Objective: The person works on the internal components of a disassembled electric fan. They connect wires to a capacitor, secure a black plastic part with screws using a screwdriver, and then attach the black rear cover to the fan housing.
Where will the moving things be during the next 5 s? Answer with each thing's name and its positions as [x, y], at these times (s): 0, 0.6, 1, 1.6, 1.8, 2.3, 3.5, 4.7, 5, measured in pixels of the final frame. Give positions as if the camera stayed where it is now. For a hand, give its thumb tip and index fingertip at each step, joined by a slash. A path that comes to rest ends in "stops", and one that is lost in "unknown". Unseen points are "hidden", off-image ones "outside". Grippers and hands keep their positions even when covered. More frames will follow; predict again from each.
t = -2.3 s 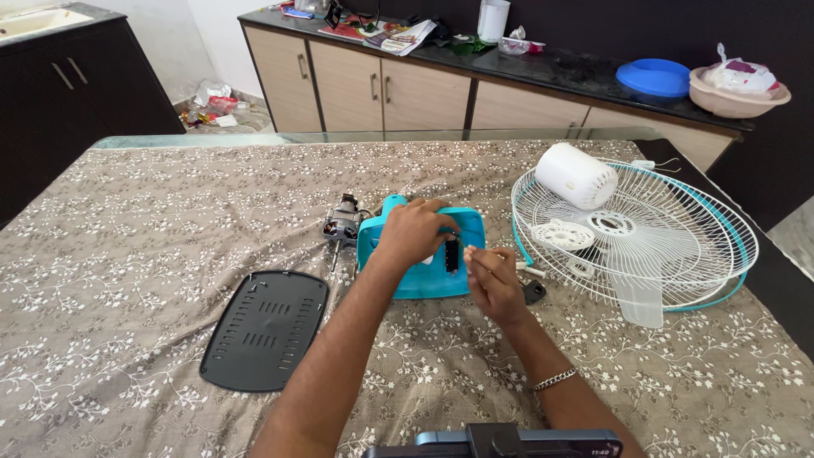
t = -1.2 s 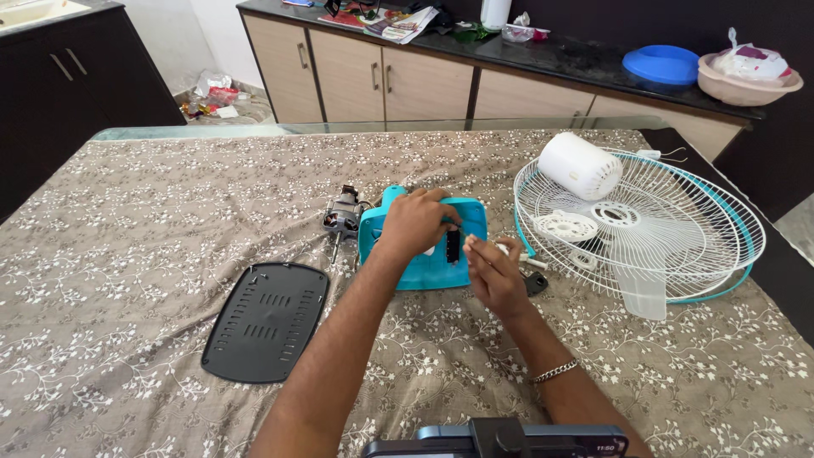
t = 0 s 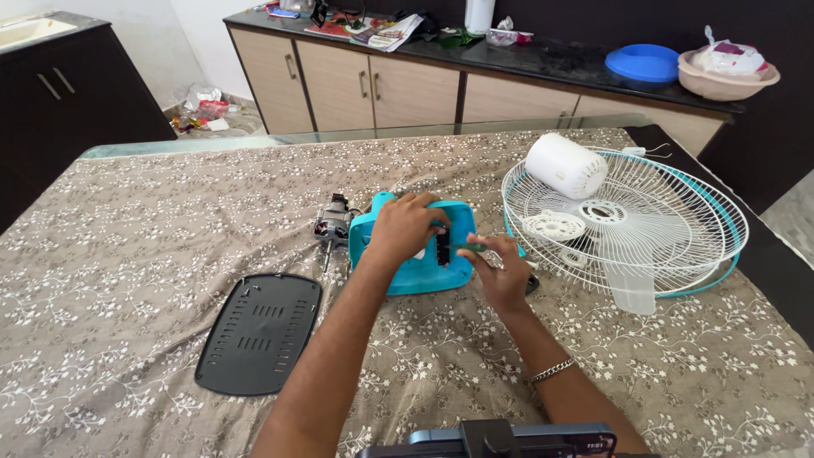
green-handled screwdriver: [471, 247] [426, 302] [431, 305] [430, 307] [429, 307] [428, 295] [449, 319] stops
small metal screw: hidden hidden hidden hidden hidden [355, 292] [444, 266] stops
left hand: [439, 234]/[444, 226] [389, 225]/[382, 204] [306, 309]/[306, 291] [309, 305]/[310, 297] [311, 304]/[309, 298] [352, 294]/[351, 286] [439, 282]/[441, 265] [430, 273]/[428, 265] [435, 284]/[436, 267]
right hand: [462, 254]/[480, 240] [420, 309]/[416, 301] [422, 312]/[422, 304] [420, 313]/[418, 305] [419, 314]/[418, 306] [417, 300]/[416, 293] [451, 266]/[449, 268] [448, 266]/[446, 263] [447, 271]/[445, 269]

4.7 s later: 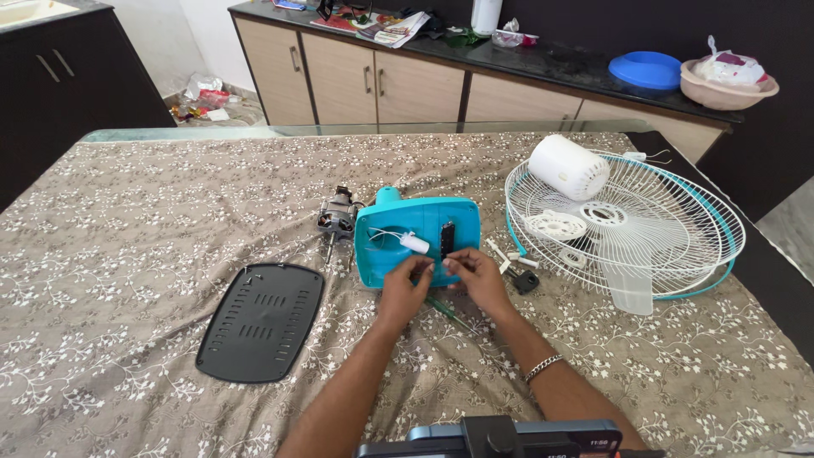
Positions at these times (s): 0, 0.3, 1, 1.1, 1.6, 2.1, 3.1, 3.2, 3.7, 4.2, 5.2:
green-handled screwdriver: [450, 314] [450, 314] [450, 314] [450, 314] [450, 314] [450, 314] [437, 302] [438, 305] [473, 276] [486, 255] [472, 267]
left hand: [431, 269]/[430, 261] [436, 280]/[437, 263] [434, 276]/[435, 265] [434, 276]/[437, 266] [437, 280]/[441, 264] [438, 281]/[442, 263] [446, 277]/[442, 264] [448, 276]/[442, 264] [449, 275]/[451, 263] [449, 272]/[447, 265] [448, 273]/[443, 263]
right hand: [449, 263]/[447, 260] [448, 267]/[446, 265] [451, 271]/[448, 265] [453, 268]/[448, 263] [452, 268]/[450, 267] [448, 267]/[451, 262] [436, 314]/[450, 302] [432, 326]/[441, 297] [461, 280]/[461, 274] [477, 259]/[477, 249] [468, 275]/[471, 258]

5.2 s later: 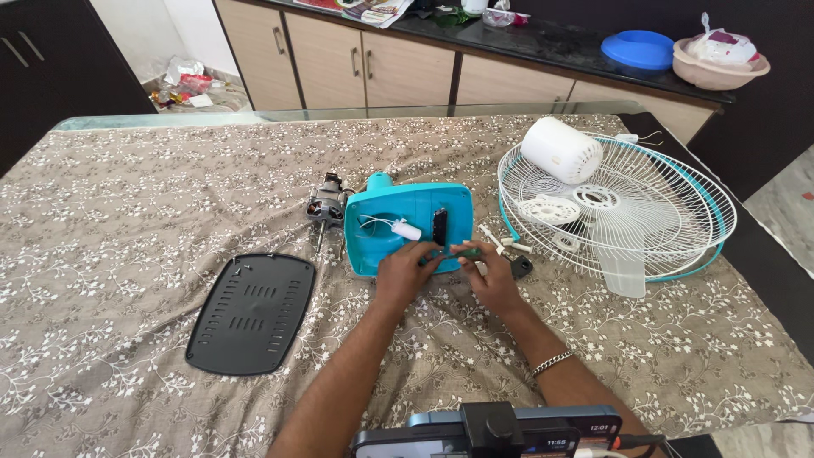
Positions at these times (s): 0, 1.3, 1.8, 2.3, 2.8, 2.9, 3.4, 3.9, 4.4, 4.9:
teal plastic fan base housing: [410, 229] [410, 229] [409, 230] [410, 223] [413, 207] [421, 208] [415, 211] stops
green-handled screwdriver: [466, 253] [460, 264] [504, 234] [480, 244] [484, 240] [491, 237] [481, 241] [475, 249] [467, 253] [470, 254]
left hand: [442, 259]/[437, 249] [436, 256]/[421, 255] [370, 247]/[339, 237] [371, 247]/[364, 237] [433, 253]/[417, 238] [435, 254]/[424, 240] [428, 253]/[421, 240] stops
right hand: [462, 261]/[465, 243] [459, 269]/[461, 257] [496, 233]/[494, 234] [457, 250]/[474, 249] [479, 245]/[478, 246] [486, 240]/[486, 240] [480, 247]/[478, 240] [466, 253]/[471, 244] [456, 258]/[464, 247] [457, 258]/[466, 248]

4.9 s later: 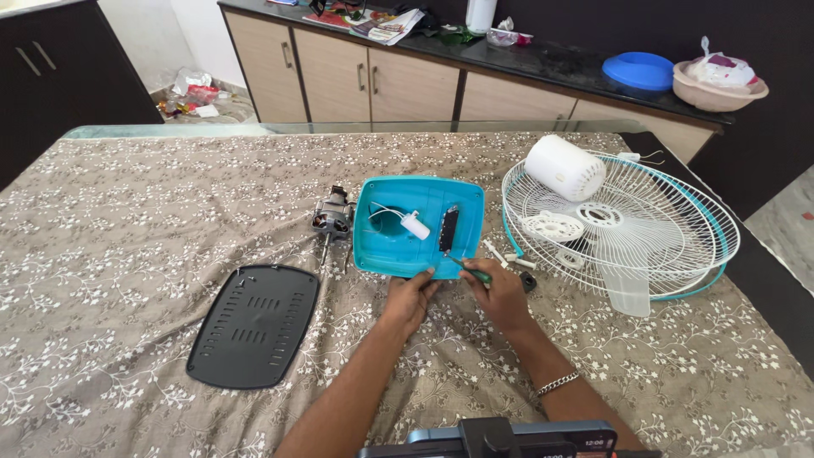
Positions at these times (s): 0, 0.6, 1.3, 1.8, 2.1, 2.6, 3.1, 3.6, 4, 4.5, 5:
green-handled screwdriver: [473, 271] [472, 272] [460, 264] [466, 269] [465, 269] [459, 264] stops
right hand: [460, 275]/[470, 265] [458, 276]/[467, 266] [455, 277]/[452, 267] [455, 279]/[453, 267] [455, 279]/[450, 269] [457, 278]/[456, 263] [457, 277]/[451, 261] [456, 269]/[453, 259] [458, 269]/[453, 259] [455, 271]/[449, 259] [464, 270]/[467, 253]

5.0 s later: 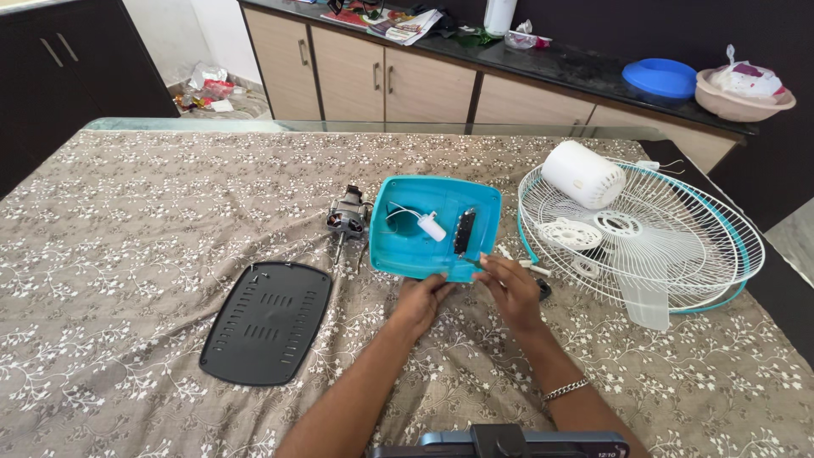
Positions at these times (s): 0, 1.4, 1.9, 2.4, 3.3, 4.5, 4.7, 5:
green-handled screwdriver: [477, 263] [468, 269] [467, 267] [462, 264] [463, 261] [472, 264] [499, 271] [508, 291]
left hand: [442, 273]/[439, 260] [438, 278]/[431, 264] [440, 277]/[433, 262] [438, 278]/[431, 262] [438, 274]/[431, 261] [434, 269]/[430, 257] [426, 263]/[421, 261] [378, 264]/[360, 248]
right hand: [479, 275]/[483, 259] [473, 269]/[479, 273] [471, 271]/[475, 275] [465, 270]/[476, 274] [469, 270]/[473, 268] [478, 266]/[473, 262] [496, 275]/[498, 274] [500, 294]/[503, 277]

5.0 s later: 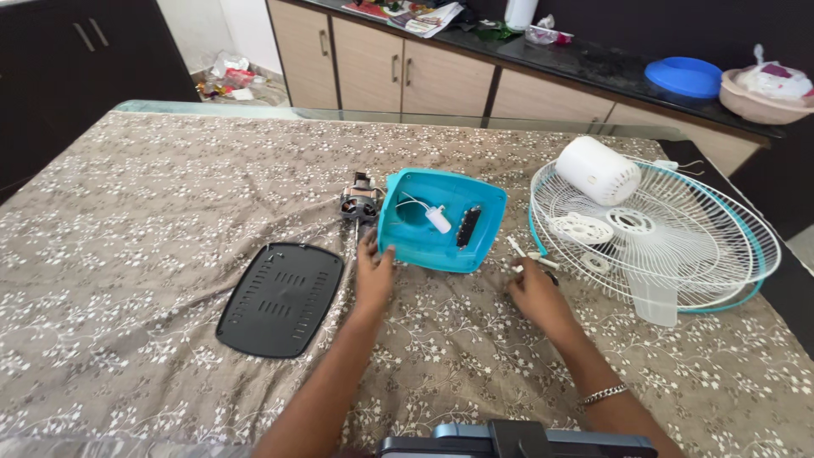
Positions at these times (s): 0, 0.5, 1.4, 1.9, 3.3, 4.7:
green-handled screwdriver: [519, 279] [509, 291] [507, 294] [505, 296] [505, 296] hidden
black vented cover plate: [280, 300] [280, 300] [285, 300] [278, 307] [395, 331] [411, 331]
left hand: [391, 246]/[374, 230] [379, 263]/[373, 247] [249, 276]/[230, 264] [233, 281]/[235, 276] [383, 277]/[385, 272] [448, 269]/[443, 265]
right hand: [510, 281]/[515, 265] [498, 290]/[505, 282] [467, 299]/[478, 290] [395, 277]/[404, 274] [453, 321]/[456, 306] [467, 283]/[463, 284]

